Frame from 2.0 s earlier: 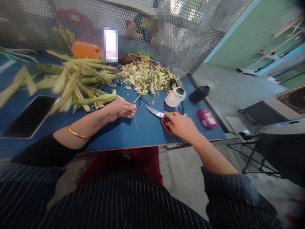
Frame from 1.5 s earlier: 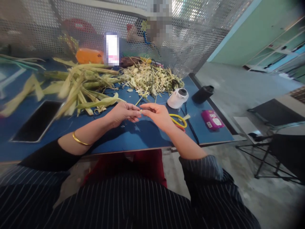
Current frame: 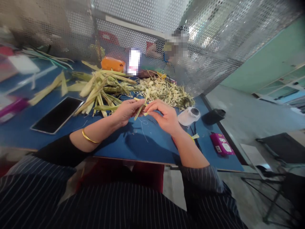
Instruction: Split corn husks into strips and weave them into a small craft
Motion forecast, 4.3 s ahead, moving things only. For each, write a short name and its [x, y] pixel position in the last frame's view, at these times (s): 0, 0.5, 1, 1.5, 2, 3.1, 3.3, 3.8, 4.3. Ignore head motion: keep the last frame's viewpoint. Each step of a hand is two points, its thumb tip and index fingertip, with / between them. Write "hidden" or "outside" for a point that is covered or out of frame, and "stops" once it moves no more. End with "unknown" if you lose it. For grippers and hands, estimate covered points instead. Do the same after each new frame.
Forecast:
small folded corn husk craft: [140, 111] [141, 111] [144, 113] [144, 110] [148, 117] [151, 112] [151, 112] [151, 112] [149, 114]
left hand: [147, 100]/[145, 107] [149, 104]/[148, 110] [152, 108]/[150, 113] [148, 105]/[147, 110] [148, 119]/[148, 122] [156, 114]/[152, 111] [155, 114]/[150, 111] [153, 112]/[150, 111] [152, 114]/[150, 115]
right hand: [150, 112]/[149, 115] [150, 107]/[148, 108] [151, 109]/[150, 110] [157, 108]/[153, 104] [151, 114]/[151, 116] [152, 110]/[158, 106] [153, 110]/[155, 110] [153, 111]/[153, 111] [151, 115]/[150, 110]

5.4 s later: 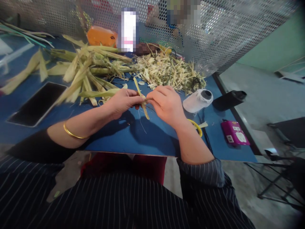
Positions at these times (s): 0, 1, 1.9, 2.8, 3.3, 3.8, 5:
small folded corn husk craft: [144, 101] [137, 90] [143, 97] [141, 93] [142, 95] [147, 111] [141, 95]
thin white thread: [141, 120] [141, 117] [147, 117] [150, 94] [146, 98] [147, 105] [143, 100]
left hand: [147, 100]/[144, 105] [137, 88]/[140, 89] [142, 96]/[143, 98] [143, 91]/[142, 91] [145, 93]/[141, 96] [150, 113]/[146, 115] [143, 96]/[144, 93]
right hand: [149, 99]/[145, 101] [146, 105]/[145, 107] [148, 99]/[148, 100] [156, 93]/[157, 97] [150, 97]/[152, 101] [148, 99]/[149, 103] [146, 101]/[146, 108]

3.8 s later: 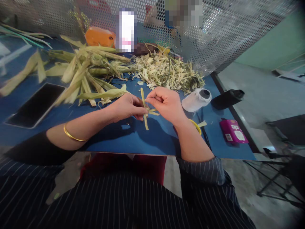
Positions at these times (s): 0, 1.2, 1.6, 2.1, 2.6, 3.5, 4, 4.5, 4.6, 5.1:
small folded corn husk craft: [146, 111] [140, 95] [144, 110] [142, 95] [140, 99] [140, 97] [145, 109] [138, 96] [142, 105] [140, 93]
thin white thread: [146, 105] [142, 100] [147, 106] hidden hidden hidden hidden hidden hidden hidden
left hand: [150, 113]/[146, 115] [142, 96]/[143, 93] [147, 112]/[147, 107] [145, 95]/[140, 92] [141, 102]/[140, 100] [141, 98]/[139, 95] [148, 112]/[145, 108] [141, 98]/[138, 95] [143, 107]/[141, 103] [144, 94]/[140, 91]
right hand: [147, 99]/[148, 103] [145, 101]/[145, 108] [154, 89]/[155, 97] [148, 93]/[151, 96] [145, 99]/[144, 106] [143, 100]/[142, 104] [146, 97]/[149, 101] [144, 100]/[143, 104] [147, 97]/[147, 102] [145, 99]/[148, 104]

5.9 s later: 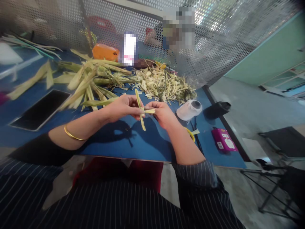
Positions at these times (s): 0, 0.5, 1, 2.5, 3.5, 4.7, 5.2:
small folded corn husk craft: [142, 112] [140, 102] [141, 108] [143, 108] [141, 104] stops
thin white thread: hidden hidden [146, 114] hidden hidden [147, 102] hidden
left hand: [147, 113]/[144, 110] [143, 101]/[139, 98] [146, 109]/[139, 107] [145, 106]/[141, 107] [142, 104]/[142, 104] stops
right hand: [145, 109]/[147, 110] [145, 105]/[146, 109] [146, 105]/[146, 109] [146, 105]/[146, 107] [141, 107]/[141, 108] [150, 101]/[152, 105] [145, 107]/[145, 110]

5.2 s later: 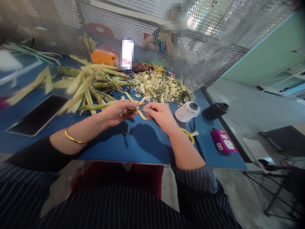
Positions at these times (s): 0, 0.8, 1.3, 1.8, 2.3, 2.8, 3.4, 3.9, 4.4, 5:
small folded corn husk craft: [137, 107] [138, 108] [137, 108] [137, 109] [137, 109] [137, 109] [137, 113] [139, 110] [137, 116] [136, 110]
left hand: [139, 105]/[140, 105] [139, 107]/[139, 107] [141, 106]/[139, 107] [140, 107]/[138, 109] [138, 106]/[138, 108] [139, 108]/[140, 110] [141, 111]/[136, 111] [141, 107]/[141, 110] [143, 117]/[138, 119] [140, 108]/[137, 110]
right hand: [143, 109]/[143, 113] [145, 106]/[146, 111] [145, 114]/[146, 115] [139, 114]/[137, 108] [147, 103]/[148, 107] [145, 108]/[146, 111] [140, 112]/[141, 116] [144, 107]/[144, 111] [140, 112]/[143, 116] [151, 103]/[150, 106]

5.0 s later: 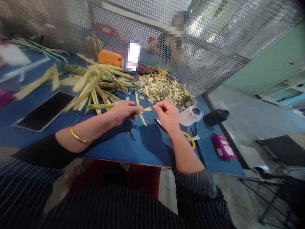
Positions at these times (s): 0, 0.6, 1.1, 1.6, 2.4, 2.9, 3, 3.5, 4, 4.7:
scissors with red and yellow handles: [175, 135] [175, 135] [175, 135] [174, 134] [162, 130] [158, 129] [158, 129] [157, 130] [163, 128] [163, 130]
small folded corn husk craft: [141, 111] [142, 114] [142, 112] [142, 112] [141, 105] [143, 111] [143, 111] [143, 112] [144, 112] [146, 118]
left hand: [145, 110]/[142, 112] [145, 113]/[142, 115] [145, 112]/[139, 116] [146, 111]/[142, 114] [144, 105]/[142, 107] [146, 110]/[145, 112] [146, 110]/[145, 112] [145, 111]/[145, 113] [149, 111]/[147, 113] [149, 117]/[149, 120]
right hand: [156, 106]/[156, 109] [145, 113]/[145, 114] [147, 110]/[145, 110] [184, 144]/[180, 131] [159, 139]/[160, 126] [154, 135]/[155, 124] [154, 135]/[155, 124] [152, 135]/[152, 126] [158, 134]/[159, 124] [160, 139]/[158, 127]

